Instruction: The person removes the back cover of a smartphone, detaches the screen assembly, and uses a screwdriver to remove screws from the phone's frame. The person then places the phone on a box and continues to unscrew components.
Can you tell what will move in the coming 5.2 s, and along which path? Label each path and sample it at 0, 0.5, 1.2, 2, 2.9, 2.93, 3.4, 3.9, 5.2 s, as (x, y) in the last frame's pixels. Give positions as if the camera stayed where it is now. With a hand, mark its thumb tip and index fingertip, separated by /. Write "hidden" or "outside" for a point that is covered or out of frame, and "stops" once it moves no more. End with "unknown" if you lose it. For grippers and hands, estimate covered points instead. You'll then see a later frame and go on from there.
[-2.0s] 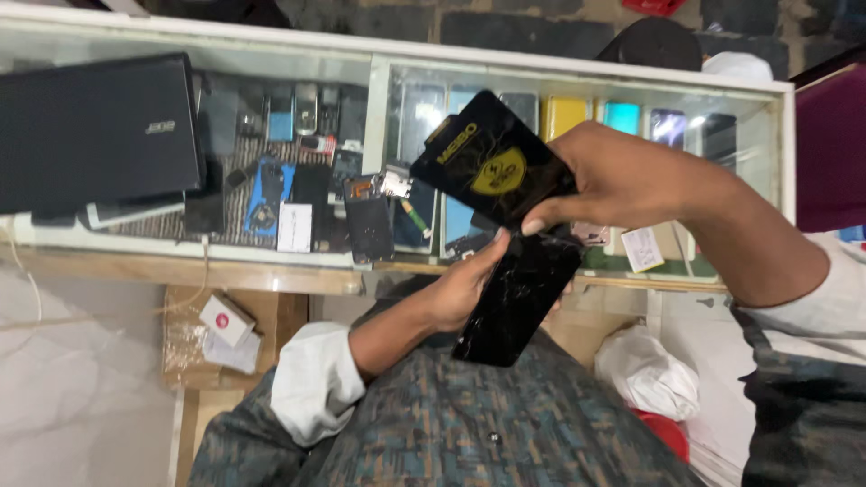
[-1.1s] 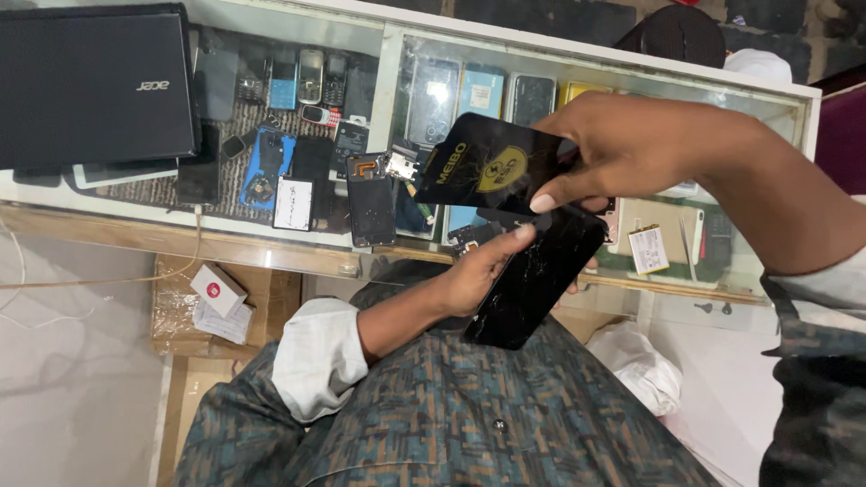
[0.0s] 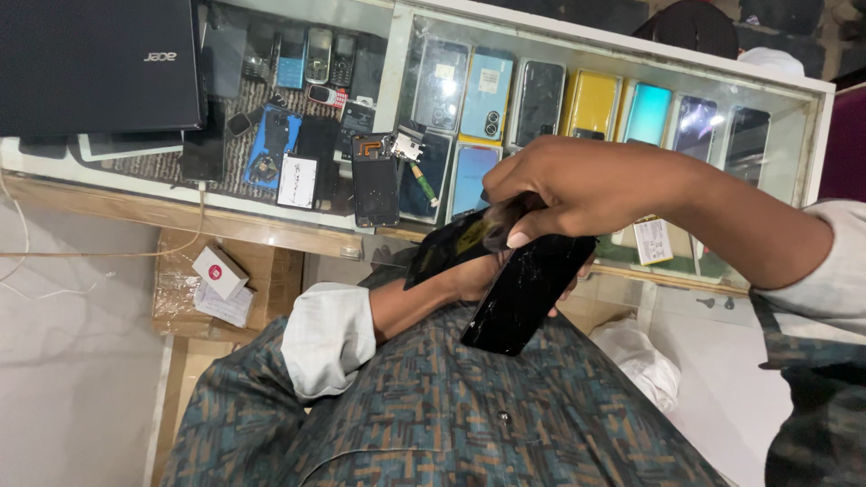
black and yellow screen protector card: (467, 241) (438, 276) (429, 279) (428, 301) (407, 306) (410, 297) (447, 148) (505, 147) (550, 120)
smartphone frame: (528, 291) (510, 297) (518, 293) (522, 293) (509, 295) (509, 292) (505, 272) (493, 280) (484, 192)
cracked phone screen with green backing: (530, 291) (513, 297) (521, 293) (525, 294) (511, 295) (512, 291) (508, 272) (506, 279) (506, 194)
left hand: (534, 244)/(580, 259) (524, 267)/(563, 276) (528, 257)/(568, 267) (524, 246)/(566, 256) (517, 236)/(562, 246) (517, 234)/(561, 245) (475, 213)/(541, 203) (477, 265)/(516, 203) (496, 245)/(490, 144)
right hand: (518, 245)/(529, 219) (490, 268)/(483, 247) (492, 270)/(484, 255) (485, 288)/(474, 266) (473, 275)/(487, 247) (479, 265)/(495, 241) (523, 189)/(520, 169) (540, 206)/(531, 188) (485, 252)/(503, 163)

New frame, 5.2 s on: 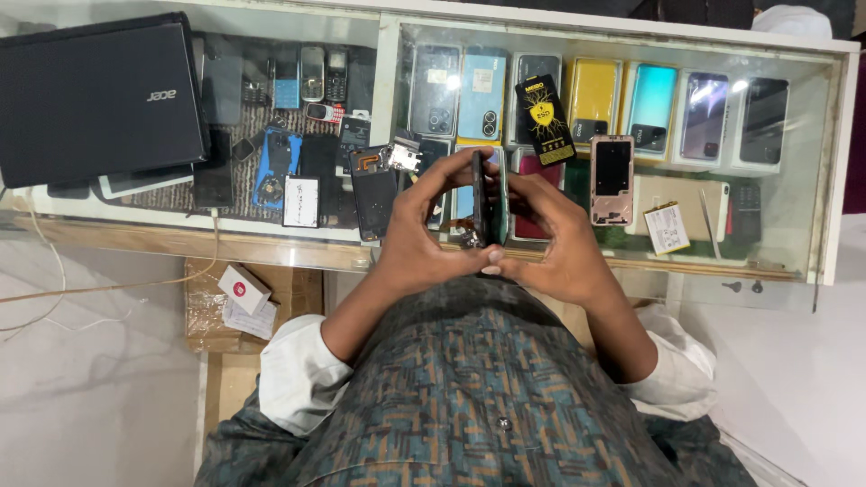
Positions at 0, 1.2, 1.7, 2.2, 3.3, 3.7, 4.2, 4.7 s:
smartphone frame: (479, 200) (498, 227) (488, 233) (474, 237) (401, 205) (397, 179) (379, 210) (369, 230)
cracked phone screen with green backing: (502, 200) (535, 229) (534, 235) (536, 239) (616, 216) (606, 196) (591, 199) (566, 207)
left hand: (495, 252)/(481, 152) (509, 282)/(509, 168) (506, 288)/(504, 173) (493, 294)/(484, 174) (379, 260)/(331, 132) (330, 242)/(314, 103) (374, 216)/(332, 133) (381, 241)/(342, 178)
right hand: (485, 260)/(497, 168) (508, 286)/(528, 198) (510, 289)/(529, 201) (506, 294)/(525, 204) (599, 273)/(629, 160) (599, 249)/(623, 137) (588, 253)/(605, 131) (545, 238)/(559, 143)

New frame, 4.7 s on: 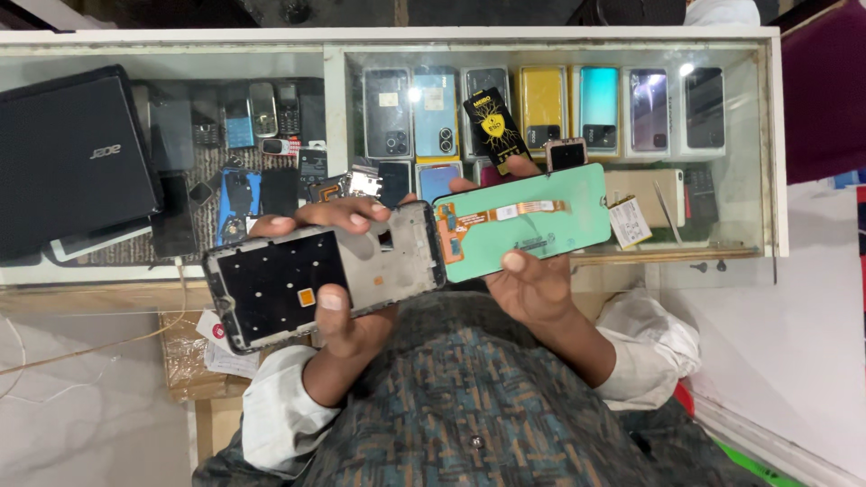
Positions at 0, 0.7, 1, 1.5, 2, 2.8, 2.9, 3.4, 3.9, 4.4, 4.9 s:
smartphone frame: (325, 275) (309, 293) (315, 294) (305, 299) (302, 285) (312, 264) (277, 251) (298, 244) (412, 246) (488, 260) (511, 265)
cracked phone screen with green backing: (521, 222) (520, 235) (514, 233) (499, 236) (493, 223) (520, 216) (583, 196) (591, 205) (650, 173) (642, 144) (652, 154)
left hand: (337, 285)/(292, 225) (312, 310)/(276, 252) (327, 297)/(289, 246) (316, 301)/(284, 253) (312, 293)/(292, 238) (315, 275)/(295, 217) (274, 265)/(252, 202) (270, 242)/(282, 171) (383, 226)/(419, 174) (461, 224)/(497, 204) (498, 236)/(523, 222)
right hand: (505, 256)/(507, 160) (456, 286)/(498, 168) (469, 248)/(483, 185) (460, 247)/(468, 188) (462, 246)/(456, 189) (500, 235)/(494, 184) (542, 221)/(539, 170) (555, 229)/(560, 198) (631, 190)/(650, 161) (645, 165)/(670, 141) (570, 259)/(562, 246)

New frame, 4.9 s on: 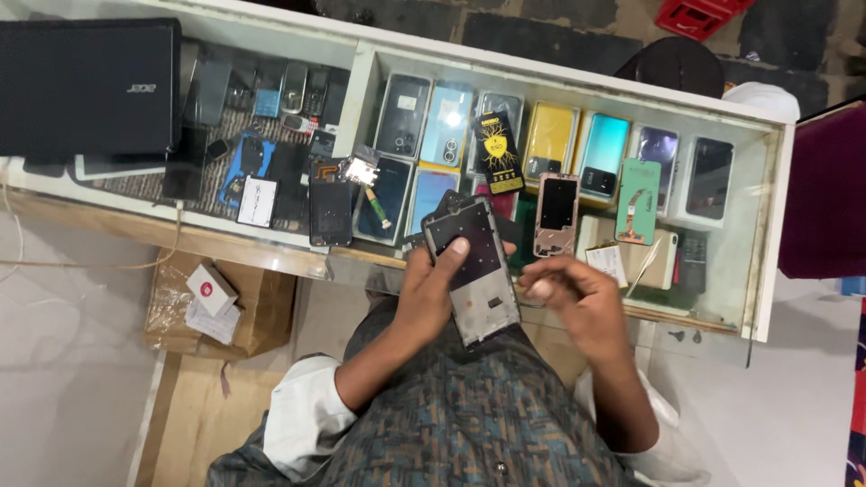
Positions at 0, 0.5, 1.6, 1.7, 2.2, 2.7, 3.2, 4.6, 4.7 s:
smartphone frame: (471, 271) (486, 275) (481, 276) (487, 279) (485, 289) (484, 281) (488, 275) (434, 273) (431, 278)
left hand: (463, 239)/(493, 233) (489, 251)/(506, 248) (471, 245)/(486, 242) (477, 249)/(490, 248) (485, 251)/(494, 244) (489, 255)/(494, 238) (493, 260)/(499, 230) (436, 227)/(446, 235) (432, 232)/(445, 238)
right hand: (537, 285)/(533, 271) (517, 285)/(524, 280) (513, 272)/(518, 264) (517, 266)/(520, 268) (512, 252)/(519, 261) (505, 251)/(518, 250) (511, 259)/(517, 271) (529, 285)/(535, 279) (527, 284)/(536, 280)

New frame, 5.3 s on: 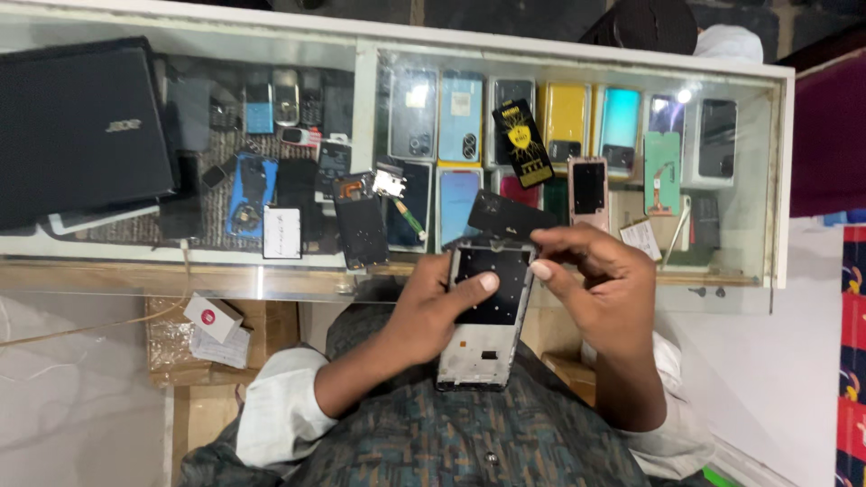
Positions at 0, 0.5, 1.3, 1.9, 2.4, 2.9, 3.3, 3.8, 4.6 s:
smartphone frame: (484, 315) (462, 300) (467, 289) (472, 291) (477, 287) (474, 316) (489, 326) (486, 332) (488, 337)
left hand: (492, 283)/(501, 283) (469, 261)/(473, 258) (473, 247)/(473, 248) (483, 247)/(476, 251) (487, 247)/(497, 247) (479, 268)/(490, 268) (501, 293)/(511, 287) (499, 303)/(521, 292) (510, 310)/(529, 306)
right hand: (541, 265)/(544, 237) (509, 240)/(504, 219) (510, 231)/(511, 211) (493, 238)/(505, 230) (501, 334)/(519, 336) (564, 279)/(563, 269) (582, 262)/(585, 256) (562, 281)/(557, 266) (565, 285)/(572, 280)

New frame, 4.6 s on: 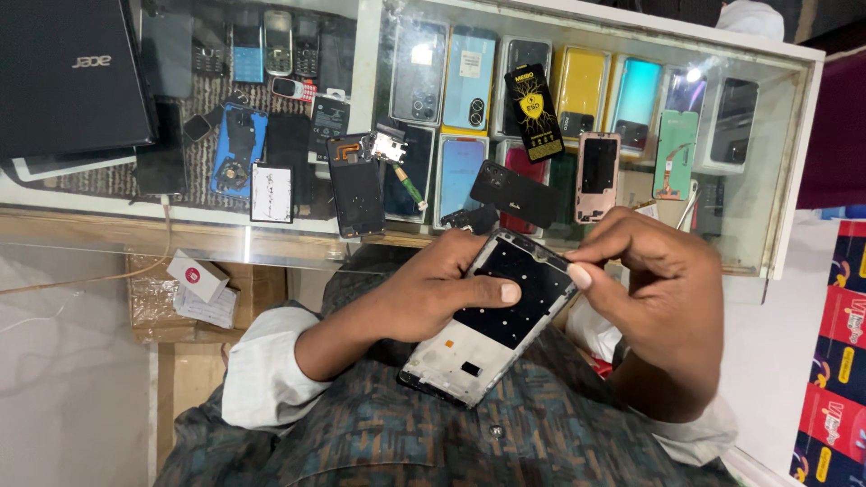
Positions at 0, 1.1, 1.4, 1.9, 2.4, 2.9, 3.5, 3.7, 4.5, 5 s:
smartphone frame: (489, 319) (483, 330) (479, 330) (478, 330) (478, 327) (464, 328) (459, 327) (460, 327) (467, 306) (491, 318)
left hand: (515, 293)/(534, 289) (511, 304)/(519, 305) (509, 300)/(514, 299) (509, 300)/(514, 302) (506, 295)/(514, 297) (489, 288)/(491, 292) (486, 280)/(485, 288) (488, 282)/(488, 287) (488, 257)/(497, 256) (522, 277)/(525, 277)
right hand: (574, 270)/(582, 265) (573, 283)/(568, 263) (552, 268)/(561, 260) (562, 274)/(562, 261) (565, 269)/(559, 256) (535, 269)/(547, 259) (536, 264)/(542, 245) (518, 273)/(531, 259) (570, 279)/(582, 280) (550, 256)/(554, 241)

